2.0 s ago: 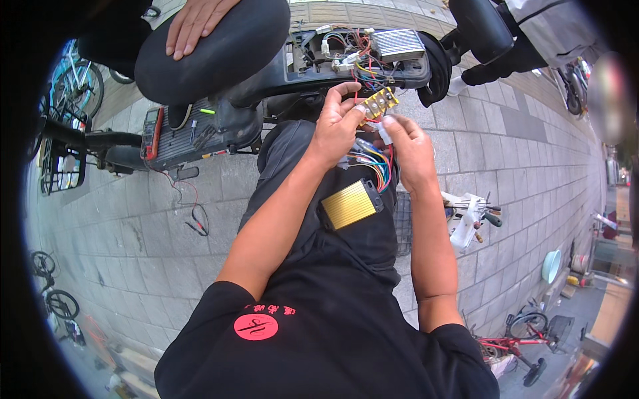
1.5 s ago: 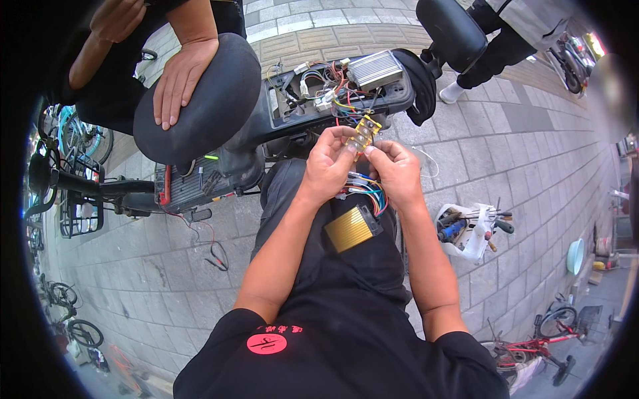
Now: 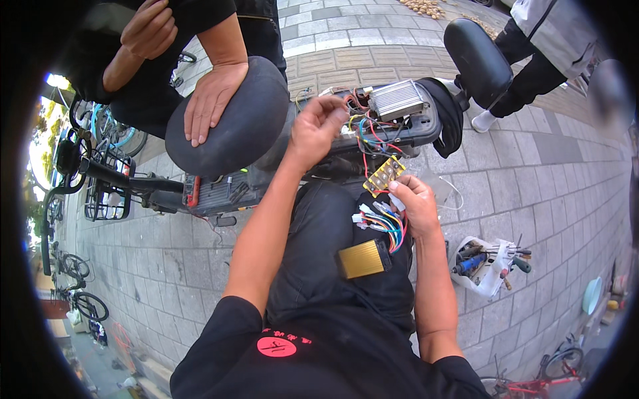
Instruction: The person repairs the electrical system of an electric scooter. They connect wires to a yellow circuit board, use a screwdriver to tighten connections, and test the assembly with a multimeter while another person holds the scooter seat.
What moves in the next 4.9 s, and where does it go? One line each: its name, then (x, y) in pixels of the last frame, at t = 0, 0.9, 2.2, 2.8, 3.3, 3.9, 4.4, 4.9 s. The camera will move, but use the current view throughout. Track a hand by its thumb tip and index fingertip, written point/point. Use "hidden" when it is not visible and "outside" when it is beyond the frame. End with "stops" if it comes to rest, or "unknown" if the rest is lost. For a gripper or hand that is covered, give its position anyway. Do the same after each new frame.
wire bundle with white connector: (349, 105) (351, 109) (358, 88) (337, 100) (343, 107) (370, 100) (376, 102) (375, 102)
left hand: (343, 118)/(343, 108) (357, 153)/(365, 132) (358, 74)/(357, 75) (327, 94)/(329, 82) (331, 115)/(329, 91) (355, 119)/(349, 98) (359, 121)/(351, 114) (356, 120)/(347, 111)
right hand: (391, 184)/(390, 188) (391, 183)/(393, 189) (394, 189)/(397, 193) (390, 186)/(393, 191) (401, 178)/(406, 187) (368, 85)/(373, 97) (376, 85)/(374, 94) (380, 84)/(374, 92)

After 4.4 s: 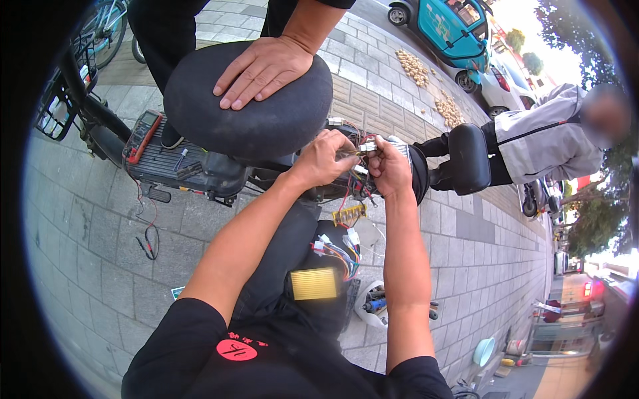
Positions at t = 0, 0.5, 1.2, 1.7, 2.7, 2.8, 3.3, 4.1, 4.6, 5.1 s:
wire bundle with white connector: (366, 148) (366, 147) (374, 143) (372, 145) (357, 138) (358, 138) (351, 140) (346, 134) stops
left hand: (354, 160)/(349, 151) (353, 158)/(348, 147) (352, 162)/(347, 135) (340, 143)/(345, 138) (345, 145)/(344, 142) (345, 144)/(343, 142) (345, 146)/(342, 141) (341, 140)/(338, 136) stops
right hand: (380, 136)/(373, 142) (382, 137)/(373, 141) (390, 133)/(388, 139) (388, 135)/(383, 141) (372, 131)/(369, 135) (372, 131)/(369, 135) (369, 135)/(362, 139) stops

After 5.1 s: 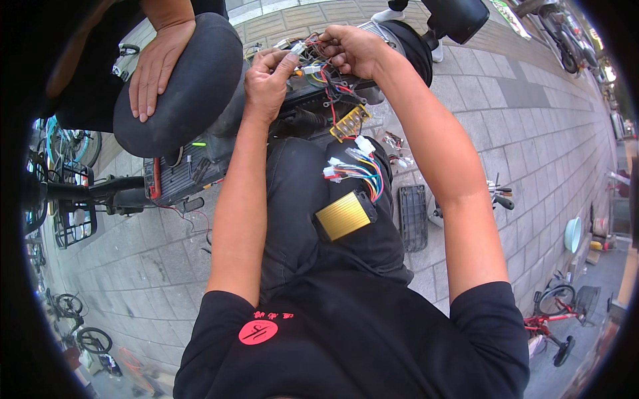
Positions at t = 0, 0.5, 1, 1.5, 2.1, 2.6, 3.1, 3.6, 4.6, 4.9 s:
wire bundle with white connector: (300, 49) (298, 48) (302, 52) (308, 60) (302, 59) (301, 61) (301, 63) (303, 66) (311, 65) (314, 64)
left hand: (294, 57)/(294, 56) (290, 57)/(291, 57) (297, 60)/(298, 60) (300, 66)/(300, 65) (294, 64)/(296, 65) (294, 65)/(295, 65) (292, 68)/(292, 68) (288, 74)/(297, 68) (294, 76)/(303, 66) (298, 78)/(306, 65)
right hand: (320, 36)/(321, 45) (319, 36)/(318, 46) (327, 39)/(327, 46) (330, 43)/(326, 51) (331, 49)/(331, 55) (332, 49)/(331, 55) (339, 54)/(337, 59) (339, 51)/(338, 56) (342, 50)/(337, 54) (346, 48)/(336, 51)

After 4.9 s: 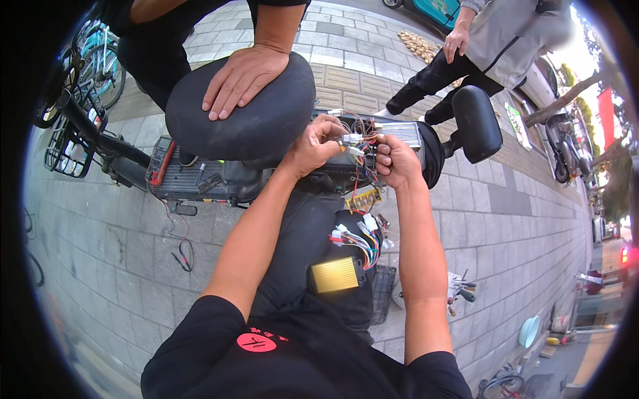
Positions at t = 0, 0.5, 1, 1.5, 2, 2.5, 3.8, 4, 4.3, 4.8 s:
wire bundle with white connector: (352, 140) (352, 138) (352, 137) (356, 136) (361, 135) (363, 137) (342, 121) (335, 122) stops
left hand: (337, 147)/(347, 138) (338, 146)/(346, 137) (338, 144)/(346, 136) (334, 144)/(348, 135) (340, 144)/(351, 136) (364, 143)/(354, 134) (339, 121)/(336, 120) (332, 114)/(329, 111) stops
right hand: (381, 135)/(373, 135) (382, 134)/(375, 134) (380, 132)/(375, 134) (384, 132)/(376, 132) (389, 126)/(382, 127) (380, 129)/(376, 131) (399, 281)/(395, 286) (371, 313)/(368, 315) (352, 329)/(347, 335) (377, 311)/(370, 314)

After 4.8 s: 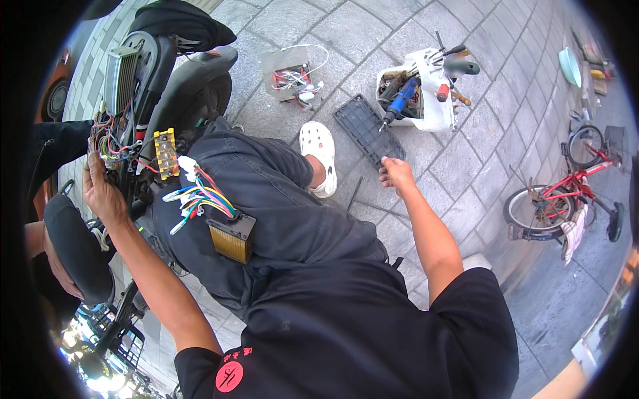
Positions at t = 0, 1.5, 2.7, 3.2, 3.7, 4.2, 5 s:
wire bundle with white connector: (103, 142) (91, 161) (97, 166) (100, 156) (99, 152) (103, 146) (75, 255)
black metal scissors: hidden (311, 215) hidden hidden (386, 167) hidden (121, 270)
left hand: (90, 158)/(96, 151) (84, 169)/(84, 160) (85, 172)/(91, 165) (86, 169)/(105, 150) (89, 161)/(106, 143) (91, 151)/(105, 131) (117, 323)/(121, 252)
right hand: (383, 157)/(381, 164) (367, 192)/(370, 189) (296, 200)/(295, 192) (341, 214)/(342, 208) (414, 167)/(408, 178) unknown

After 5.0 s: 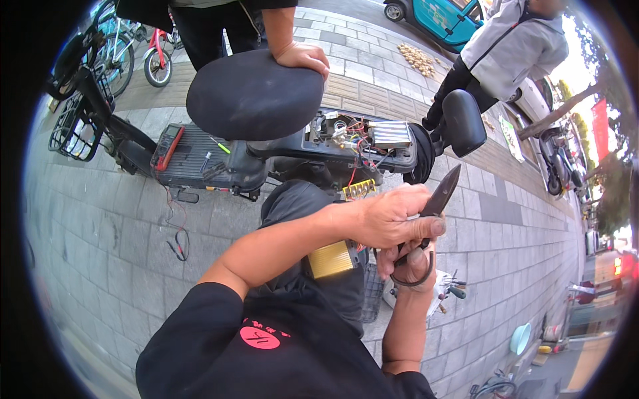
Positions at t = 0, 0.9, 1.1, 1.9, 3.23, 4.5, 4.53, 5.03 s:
wire bundle with white connector: (344, 130) (363, 121) (367, 121) (370, 118) (353, 120) (361, 116) stops
black metal scissors: (427, 221) (385, 156) (384, 149) (383, 149) (424, 225) hidden hidden hidden
left hand: (437, 229)/(430, 220) (356, 113)/(358, 124) (360, 117)/(361, 127) (365, 124)/(359, 129) (340, 112)/(348, 108) (350, 107)/(362, 111) stops
right hand: (424, 251)/(399, 220) (392, 144)/(379, 176) (388, 137)/(374, 169) (392, 139)/(373, 164) (424, 229)/(416, 244) (368, 124)/(370, 122) (361, 121)/(363, 120) (363, 119)/(368, 125)

